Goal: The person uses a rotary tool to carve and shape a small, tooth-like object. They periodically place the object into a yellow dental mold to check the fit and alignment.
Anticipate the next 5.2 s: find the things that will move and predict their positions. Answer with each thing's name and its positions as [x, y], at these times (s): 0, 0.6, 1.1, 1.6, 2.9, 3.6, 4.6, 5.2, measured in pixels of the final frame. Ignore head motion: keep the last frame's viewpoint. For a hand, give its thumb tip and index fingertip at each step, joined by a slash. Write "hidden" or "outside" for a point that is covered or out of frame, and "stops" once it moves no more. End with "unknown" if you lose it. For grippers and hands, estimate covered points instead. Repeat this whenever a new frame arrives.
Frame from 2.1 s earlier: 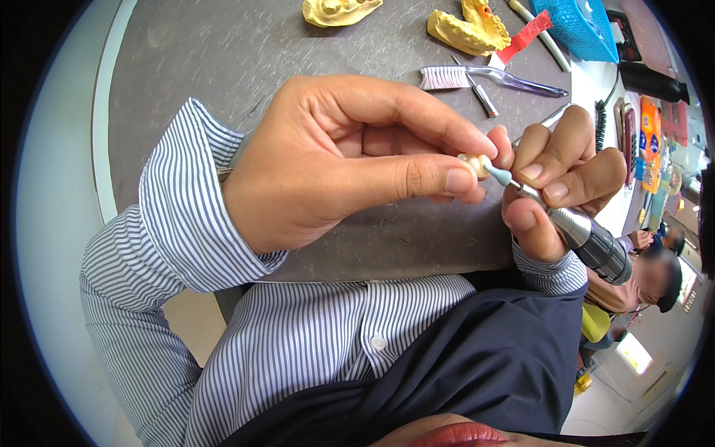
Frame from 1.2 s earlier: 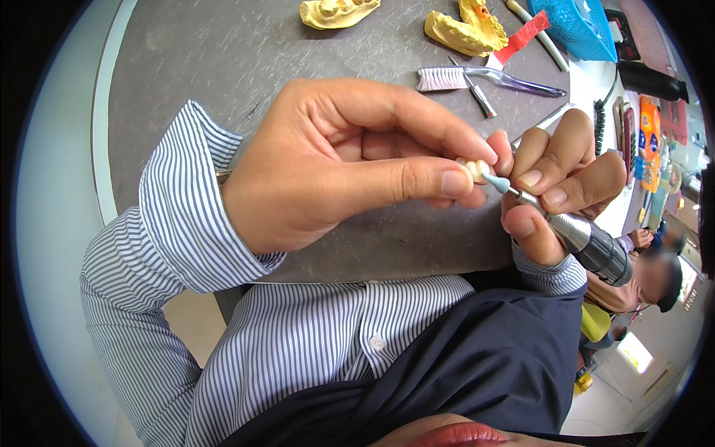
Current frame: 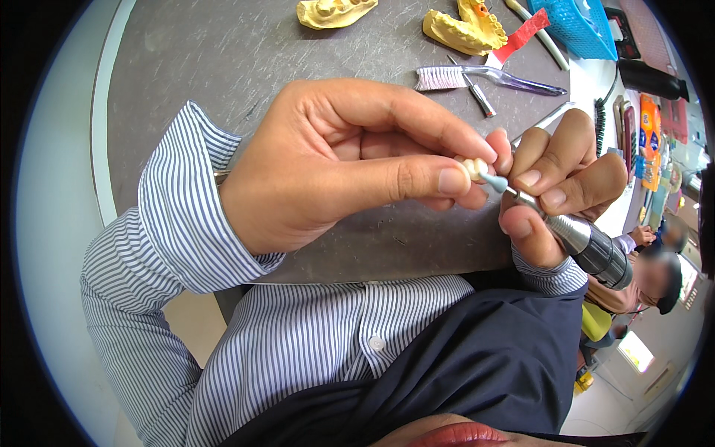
small ivory dental crown: [474, 169] [479, 174] [478, 173] [473, 174] [476, 172] [475, 168] [462, 166] [454, 143]
black and silver rotary tool: [581, 239] [592, 238] [582, 249] [577, 249] [577, 253] [577, 250] [617, 254] [626, 152]
left hand: [446, 176]/[473, 145] [449, 185]/[482, 152] [452, 180]/[483, 155] [451, 180]/[480, 156] [448, 180]/[478, 156] [450, 171]/[480, 143] [443, 177]/[467, 139] [429, 140]/[466, 118]
right hand: [503, 229]/[564, 196] [530, 234]/[580, 199] [505, 232]/[568, 212] [498, 228]/[559, 211] [500, 225]/[559, 210] [498, 223]/[559, 205] [551, 180]/[582, 177] [591, 149]/[611, 113]

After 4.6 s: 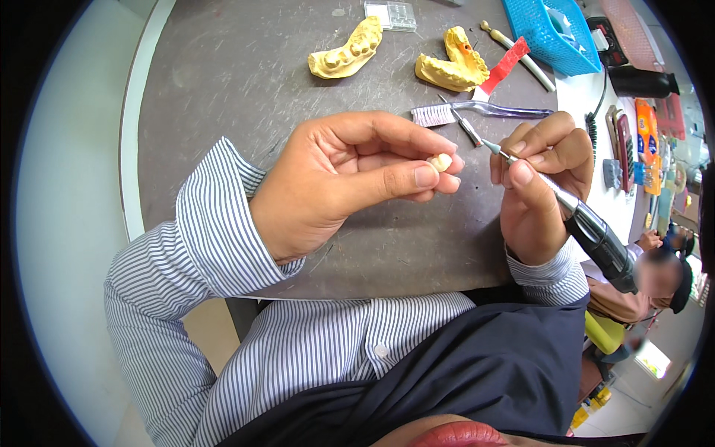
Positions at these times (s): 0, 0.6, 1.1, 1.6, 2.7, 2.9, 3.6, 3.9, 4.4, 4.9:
small ivory dental crown: [440, 162] [434, 147] [442, 136] [444, 129] [439, 143] [439, 149] [437, 147] [439, 150] [442, 156] [463, 110]
black and silver rotary tool: [581, 221] [586, 142] [535, 144] [522, 184] stops
left hand: [426, 169]/[444, 145] [415, 145]/[443, 131] [425, 141]/[448, 123] [423, 136]/[441, 116] [421, 150]/[440, 128] [420, 156]/[439, 133] [420, 159]/[436, 118] [423, 153]/[438, 116] [429, 158]/[441, 115] [396, 62]/[406, 14]
right hand: [514, 170]/[540, 165] [552, 144]/[573, 113] [517, 168]/[527, 130] [539, 169]/[544, 124] [501, 262]/[503, 155] [509, 257]/[513, 145] [490, 245]/[496, 151] [484, 246]/[491, 149] [485, 175]/[504, 151] [483, 121]/[486, 107]

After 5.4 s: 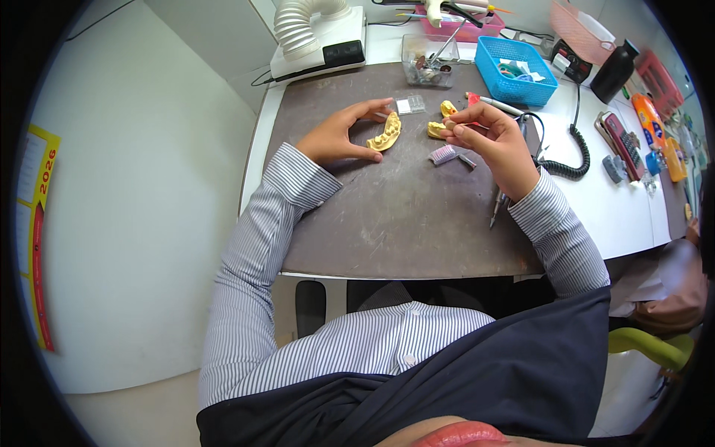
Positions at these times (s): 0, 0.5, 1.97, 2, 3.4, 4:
small ivory dental crown: [450, 125] [452, 127] [429, 152] [430, 151] [478, 144] [476, 127]
yellow half-arch dental mold: [387, 134] [386, 149] [417, 161] [417, 160] [462, 156] [463, 130]
left hand: [382, 162]/[393, 107] [375, 162]/[371, 138] [417, 177]/[408, 155] [419, 176]/[409, 152] [465, 196]/[445, 136] [456, 159]/[459, 113]
right hand: [460, 128]/[455, 121] [462, 125]/[456, 121] [444, 177]/[436, 148] [446, 177]/[438, 145] [487, 195]/[485, 132] [482, 154]/[482, 120]

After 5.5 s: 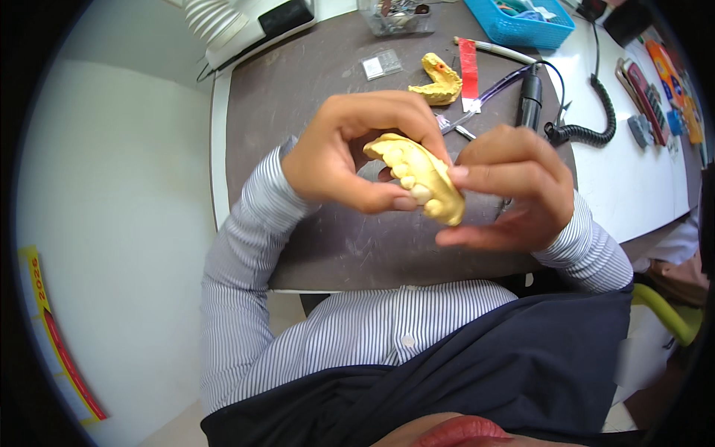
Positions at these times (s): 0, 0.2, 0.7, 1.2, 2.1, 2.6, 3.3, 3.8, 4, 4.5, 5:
small ivory dental crown: [421, 193] [341, 219] [351, 238] [364, 236] [366, 110] [368, 136] [362, 141] [362, 144] stops
yellow half-arch dental mold: [418, 177] [340, 215] [338, 241] [348, 244] [354, 133] [351, 141] [346, 145] [344, 147] [343, 148] stops
left hand: [408, 210]/[433, 161] [330, 232]/[377, 213] [332, 243]/[375, 239] [345, 235]/[385, 228] [318, 118]/[416, 114] [320, 153]/[419, 138] [301, 150]/[406, 144] [295, 141]/[411, 137] [292, 151]/[411, 139] [297, 150]/[419, 140] [297, 145]/[412, 150]
right hand: [456, 215]/[453, 168] [413, 251]/[374, 223] [398, 265]/[365, 252] [390, 252]/[348, 224] [398, 146]/[379, 102] [392, 167]/[375, 110] [389, 173]/[368, 124] [393, 174]/[366, 124] [391, 177]/[366, 117] [390, 180]/[367, 118] [395, 177]/[364, 133]

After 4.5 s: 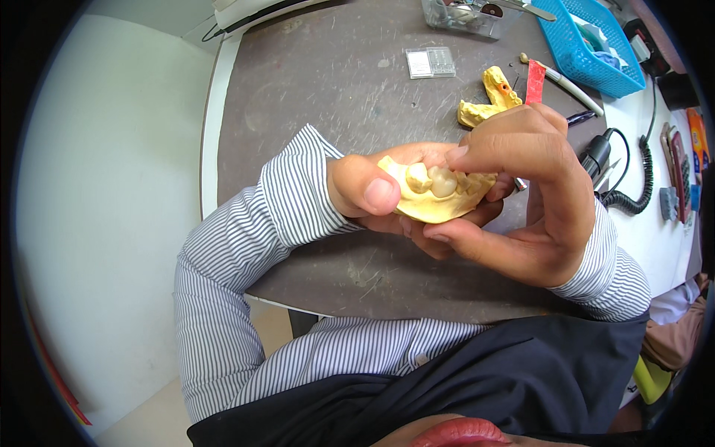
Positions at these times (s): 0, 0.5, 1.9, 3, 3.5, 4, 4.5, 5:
small ivory dental crown: [442, 182] [436, 179] [440, 169] [495, 136] [479, 154] [497, 196] [486, 241] [477, 213]
black and silver rotary tool: [592, 158] [592, 158] [592, 158] [592, 158] [592, 158] [568, 192] [607, 178] hidden
yellow half-arch dental mold: [435, 196] [425, 192] [434, 187] [400, 119] stops
left hand: [360, 177]/[507, 188] [361, 166]/[498, 201] [375, 165]/[493, 200] [425, 177]/[432, 78] [461, 168]/[481, 112] [486, 215]/[492, 186] [473, 259]/[492, 223] [467, 230]/[477, 201]
right hand: [457, 225]/[471, 155] [463, 221]/[458, 171] [458, 222]/[455, 142] [520, 136]/[477, 125] [496, 156]/[488, 121] [562, 178]/[613, 154] [610, 179]/[628, 144] unknown

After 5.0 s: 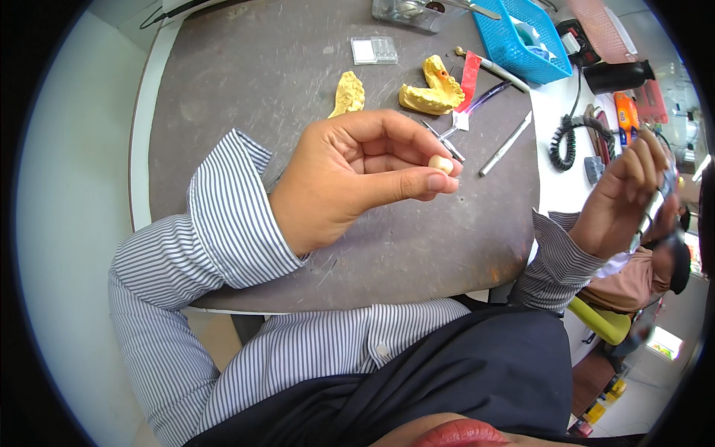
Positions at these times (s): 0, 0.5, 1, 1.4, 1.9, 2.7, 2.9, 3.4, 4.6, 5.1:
small ivory dental crown: [441, 164] [448, 178] [452, 188] [454, 192] [454, 193] [455, 194] [455, 195] [457, 196] stops
black and silver rotary tool: [654, 207] [620, 214] [563, 218] [559, 227] [556, 227] [557, 227] [557, 229] [556, 227] [558, 231] [560, 233]
left hand: [433, 181]/[439, 154] [436, 193]/[449, 164] [438, 209]/[451, 179] [439, 212]/[452, 184] [443, 209]/[453, 185] [441, 209]/[452, 185] [442, 209]/[451, 186] [444, 212]/[452, 189] stops
right hand: [670, 209]/[667, 170] [620, 248]/[631, 223] [519, 231]/[538, 196] [499, 225]/[530, 205] [489, 223]/[522, 204] [491, 222]/[524, 204] [489, 225]/[521, 206] [490, 228]/[524, 207] [497, 232]/[527, 211] [499, 235]/[529, 212]

